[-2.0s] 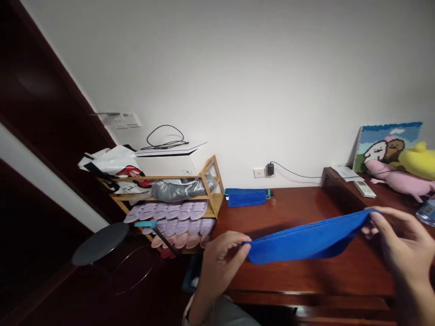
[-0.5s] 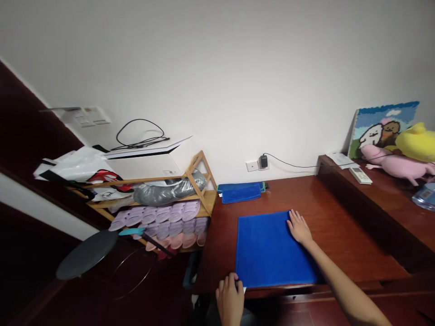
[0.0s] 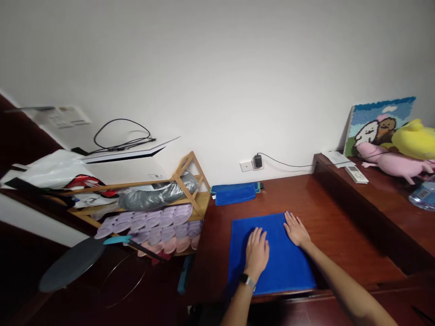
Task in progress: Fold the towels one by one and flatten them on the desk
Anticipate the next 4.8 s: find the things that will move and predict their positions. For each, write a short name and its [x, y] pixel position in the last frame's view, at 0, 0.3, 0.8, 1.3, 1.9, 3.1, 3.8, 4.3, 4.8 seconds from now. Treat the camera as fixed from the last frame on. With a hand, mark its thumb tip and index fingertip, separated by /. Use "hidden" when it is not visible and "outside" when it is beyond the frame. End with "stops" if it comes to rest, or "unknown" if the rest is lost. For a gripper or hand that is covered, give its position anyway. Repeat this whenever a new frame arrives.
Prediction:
left hand: [265, 241]/[267, 232] [285, 226]/[281, 216] [239, 229]/[234, 219] [255, 226]/[253, 215] [245, 225]/[242, 215] [249, 255]/[247, 241] [286, 242]/[282, 229] [238, 244]/[233, 232] [246, 246]/[244, 232]
right hand: [285, 223]/[284, 214] [286, 224]/[284, 214] [285, 223]/[284, 213] [283, 222]/[283, 212] [284, 222]/[284, 213] [288, 235]/[287, 223] [286, 235]/[285, 223] [287, 235]/[287, 224] [290, 248]/[289, 235]

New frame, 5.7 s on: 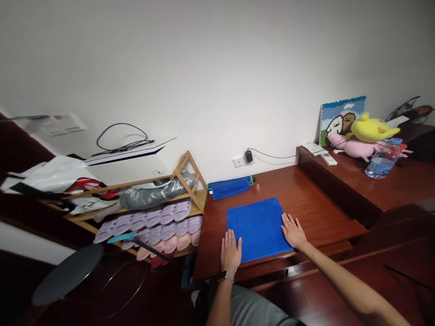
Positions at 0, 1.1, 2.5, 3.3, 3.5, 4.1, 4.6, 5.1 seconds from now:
left hand: [239, 239]/[233, 230] [238, 264]/[230, 249] [269, 210]/[266, 202] [235, 215]/[232, 206] [248, 232]/[246, 221] [274, 238]/[274, 226] [251, 224]/[244, 216] [233, 229]/[228, 221]
right hand: [283, 226]/[281, 216] [286, 242]/[285, 229] [272, 207]/[272, 199] [273, 207]/[273, 199] [272, 205]/[273, 198] [274, 215]/[275, 206] [275, 216]/[276, 207] [278, 223]/[278, 213]

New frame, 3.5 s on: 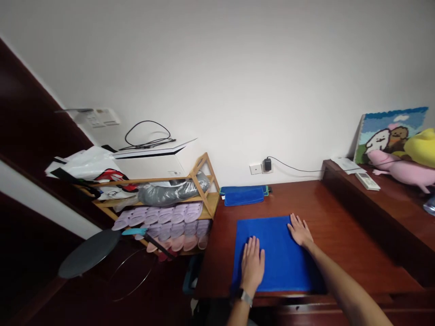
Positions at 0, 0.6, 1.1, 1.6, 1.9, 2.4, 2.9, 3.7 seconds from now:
left hand: [260, 252]/[259, 237] [291, 269]/[293, 253] [263, 242]/[257, 230] [243, 244]/[239, 232] [273, 250]/[271, 237] [254, 255]/[247, 241] [253, 259]/[249, 243] [234, 274]/[233, 258]
right hand: [290, 223]/[291, 215] [292, 236]/[292, 225] [292, 238]/[293, 226] [295, 248]/[296, 235] [297, 250]/[297, 236] [297, 251]/[297, 237] [300, 267]/[301, 249] [301, 267]/[301, 250]

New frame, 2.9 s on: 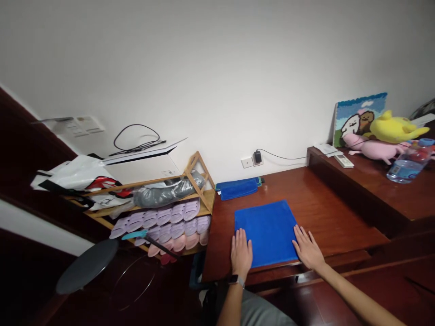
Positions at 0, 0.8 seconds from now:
left hand: [251, 241]/[247, 228] [236, 257]/[234, 243]

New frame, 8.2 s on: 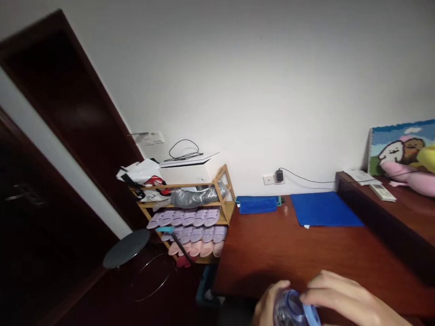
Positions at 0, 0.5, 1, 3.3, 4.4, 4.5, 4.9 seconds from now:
long blue towel: [258, 206] [258, 206] [258, 206] [258, 206] [274, 259] [278, 262] [282, 267]
clear plastic water bottle: [294, 311] [298, 321] outside hidden hidden hidden hidden

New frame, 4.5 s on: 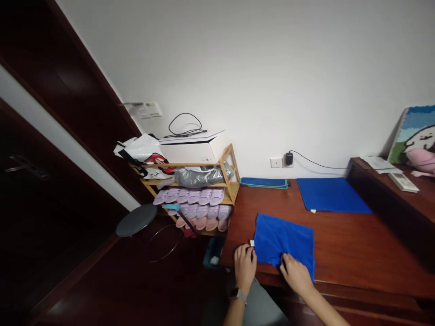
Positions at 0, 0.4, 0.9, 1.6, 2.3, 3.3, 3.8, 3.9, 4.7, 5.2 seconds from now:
long blue towel: [284, 243] [290, 248] [289, 254] [291, 257] [286, 277] [294, 242] [303, 243] [295, 208] [295, 233] [297, 239]
left hand: [251, 251]/[254, 247] [263, 258]/[264, 256] [256, 261]/[259, 258] [262, 262]/[259, 257] [255, 272]/[257, 272] [173, 251]/[169, 246] [218, 205]/[214, 205] [215, 194]/[212, 194] [229, 252]/[231, 249] [225, 261]/[229, 255]
right hand: [283, 261]/[280, 261] [268, 262]/[264, 255] [278, 259]/[275, 258] [267, 274]/[260, 261] [254, 268]/[246, 273] outside [392, 190]/[397, 190] [391, 182]/[396, 182] [381, 256]/[378, 255] [390, 278]/[387, 274]

